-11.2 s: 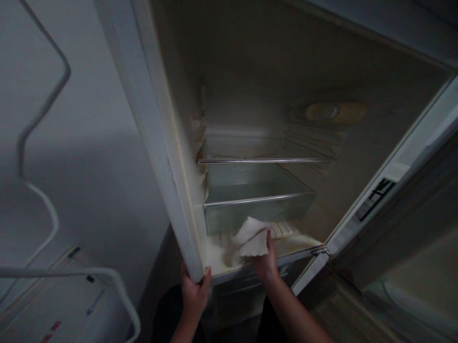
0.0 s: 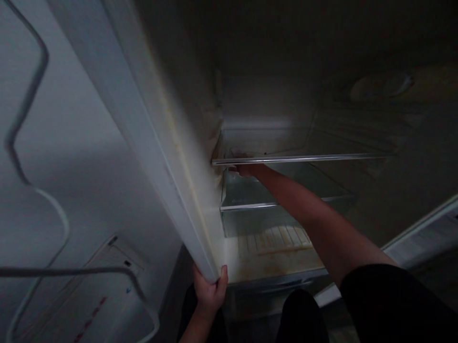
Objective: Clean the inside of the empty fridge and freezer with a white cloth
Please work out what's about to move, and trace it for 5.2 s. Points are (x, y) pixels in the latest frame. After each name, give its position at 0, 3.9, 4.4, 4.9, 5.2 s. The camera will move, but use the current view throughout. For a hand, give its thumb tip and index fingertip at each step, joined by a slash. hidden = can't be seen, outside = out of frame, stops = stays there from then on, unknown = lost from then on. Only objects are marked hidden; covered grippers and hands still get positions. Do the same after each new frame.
white cloth: (232, 162) (283, 177) (282, 179) (254, 195) (247, 198)
right hand: (231, 170)/(228, 166) (279, 185)/(280, 173) (279, 185)/(280, 173) (249, 210)/(248, 190) (240, 220)/(243, 199)

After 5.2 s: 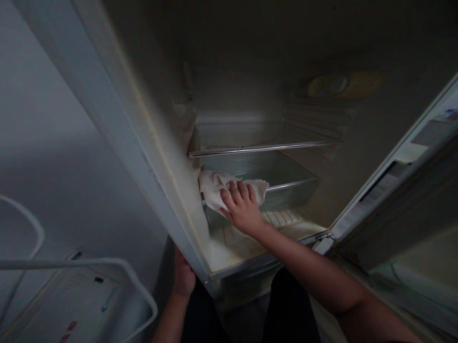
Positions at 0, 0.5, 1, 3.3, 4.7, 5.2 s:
white cloth: (228, 190) (276, 175) (264, 191) (247, 228) hidden (281, 214)
left hand: (190, 258)/(190, 238) (209, 264)/(181, 242) (212, 249)/(187, 241) (210, 249)/(186, 242) stops
right hand: (223, 211)/(224, 191) (283, 178)/(283, 172) (266, 201)/(272, 188) (229, 241)/(230, 226) unknown

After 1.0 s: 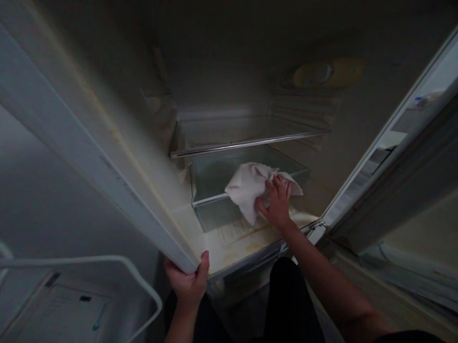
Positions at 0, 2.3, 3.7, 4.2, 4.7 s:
white cloth: (256, 187) (242, 226) hidden (274, 209) (280, 220)
clear greenish plastic drawer: (245, 188) (245, 188) (245, 188) (245, 188) (253, 196)
right hand: (259, 197)/(264, 183) (224, 241)/(224, 225) unknown

